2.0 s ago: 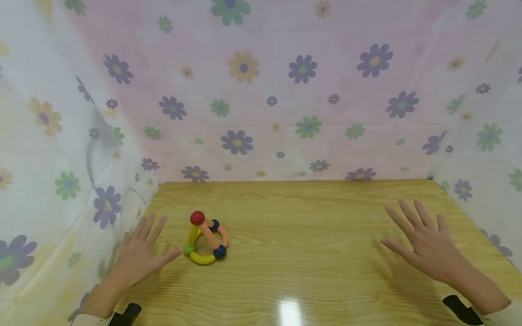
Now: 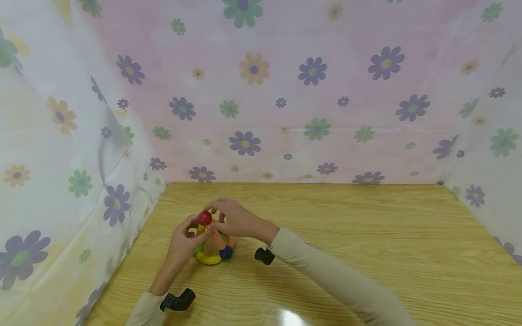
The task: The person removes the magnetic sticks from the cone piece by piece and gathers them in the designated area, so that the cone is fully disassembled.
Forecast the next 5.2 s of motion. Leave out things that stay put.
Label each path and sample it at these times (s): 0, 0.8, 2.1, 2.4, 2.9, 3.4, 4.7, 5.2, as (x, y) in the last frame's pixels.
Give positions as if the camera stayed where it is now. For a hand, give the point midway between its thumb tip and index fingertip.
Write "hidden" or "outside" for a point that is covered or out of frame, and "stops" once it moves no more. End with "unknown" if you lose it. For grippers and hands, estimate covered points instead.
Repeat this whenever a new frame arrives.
red magnetic ball: (205, 218) (206, 218) (211, 217) (211, 215) (211, 210) (231, 206) (287, 199) (291, 202)
right hand: (210, 221) (207, 224) (209, 220) (209, 220) (210, 213) (229, 210) (285, 203) (290, 205)

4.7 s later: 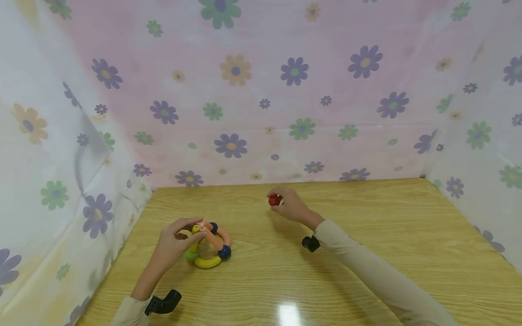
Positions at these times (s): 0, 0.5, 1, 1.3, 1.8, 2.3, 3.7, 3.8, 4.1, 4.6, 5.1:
straight orange magnetic stick: (213, 239) (213, 239) (213, 239) (213, 239) (212, 239) (213, 239) (217, 235) (219, 236) (225, 238) (238, 244) (242, 255)
left hand: (207, 227) (207, 228) (207, 228) (207, 228) (207, 227) (206, 228) (206, 226) (206, 226) (206, 227) (204, 227) (197, 231)
right hand: (273, 203) (278, 206) (277, 206) (277, 206) (275, 202) (248, 214) (216, 234) (218, 234) (226, 237) (246, 245) (252, 257)

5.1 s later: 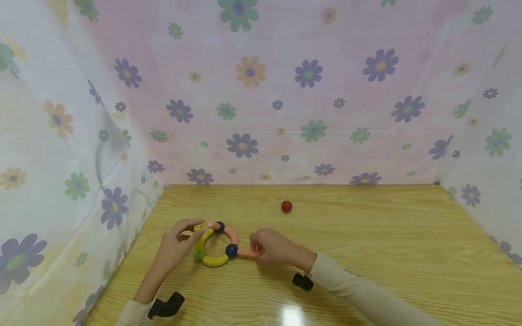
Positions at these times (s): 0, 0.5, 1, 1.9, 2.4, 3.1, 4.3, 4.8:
straight orange magnetic stick: (214, 225) (214, 225) (214, 225) (217, 227) (221, 221) (241, 217) (258, 243) (255, 252)
straight orange magnetic stick: (250, 254) (251, 257) (251, 261) (251, 259) (258, 257) (263, 257) (219, 303) (203, 310)
straight yellow magnetic stick: (199, 239) (192, 244) (182, 248) (185, 260) (176, 266) (183, 263) (197, 234) (201, 230)
ring of curved magnetic sticks and balls: (216, 245) (216, 245) (216, 245) (216, 245) (224, 246) (225, 246) (223, 255) (220, 258)
left hand: (207, 228) (195, 236) (182, 244) (196, 257) (229, 253) (241, 241) (248, 251) (247, 254)
right hand: (260, 256) (259, 260) (258, 264) (215, 230) (223, 222) (247, 215) (269, 242) (262, 253)

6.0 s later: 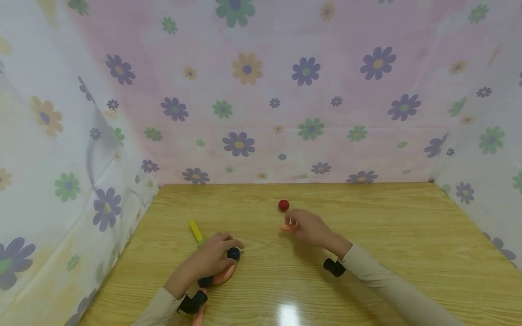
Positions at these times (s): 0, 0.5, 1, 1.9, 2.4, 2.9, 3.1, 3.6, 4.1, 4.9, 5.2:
straight orange magnetic stick: (292, 227) (309, 218) (311, 211) (312, 209) (309, 210) (311, 209) stops
straight orange magnetic stick: (200, 312) (200, 312) (200, 312) (205, 309) (216, 309) (222, 310) (228, 308) (240, 302) (248, 293) (252, 269) (254, 265)
straight yellow magnetic stick: (197, 232) (197, 232) (197, 232) (196, 233) (186, 243) (177, 250) (172, 254) (164, 267) (160, 280) (184, 297) (188, 299)
left hand: (245, 256) (243, 257) (243, 257) (244, 256) (242, 252) (237, 249) (235, 248) (231, 246) (229, 245) (237, 260) (242, 269)
right hand: (290, 229) (309, 219) (312, 211) (307, 210) (308, 212) (297, 228) (291, 236) (273, 270) (251, 289) (257, 270) (262, 266)

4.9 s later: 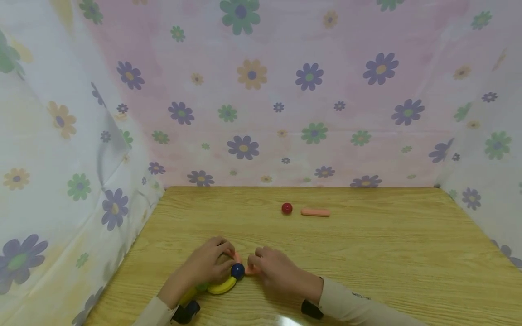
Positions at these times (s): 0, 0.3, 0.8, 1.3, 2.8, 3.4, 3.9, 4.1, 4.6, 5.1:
straight orange magnetic stick: (254, 271) (257, 267) (260, 263) (261, 257) (313, 228) (316, 226) (314, 223) (314, 223) (320, 223) (320, 223)
straight yellow magnetic stick: (188, 297) (191, 298) (195, 303) (193, 307) (200, 304) (210, 305) (214, 313) (219, 315) (242, 314) (261, 311)
ring of curved magnetic sticks and balls: (219, 270) (221, 270) (225, 270) (224, 270) (226, 269) (227, 269) (225, 271) (225, 271) (230, 274) (233, 273)
left hand: (240, 261) (244, 270) (247, 270) (247, 270) (249, 268) (250, 264) (246, 267) (245, 268) (243, 267) (241, 265)
right hand: (260, 272) (264, 268) (264, 265) (263, 259) (311, 226) (316, 226) (319, 225) (317, 224) (298, 237) (283, 262)

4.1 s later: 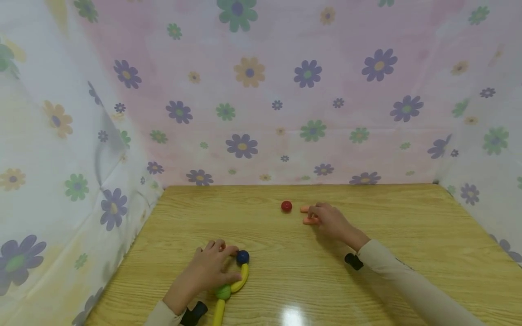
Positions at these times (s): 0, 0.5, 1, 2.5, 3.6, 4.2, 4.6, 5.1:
straight yellow magnetic stick: (219, 313) (243, 312) (261, 309) (284, 272) (285, 270) (295, 260) (305, 253) (313, 242)
ring of curved magnetic sticks and balls: (225, 270) (230, 272) (234, 271) (244, 279) stops
left hand: (245, 266) (243, 265) (241, 263) (267, 279) stops
right hand: (316, 222) (298, 235) (283, 260) (287, 277) (288, 271) (299, 262) (308, 256) (316, 246)

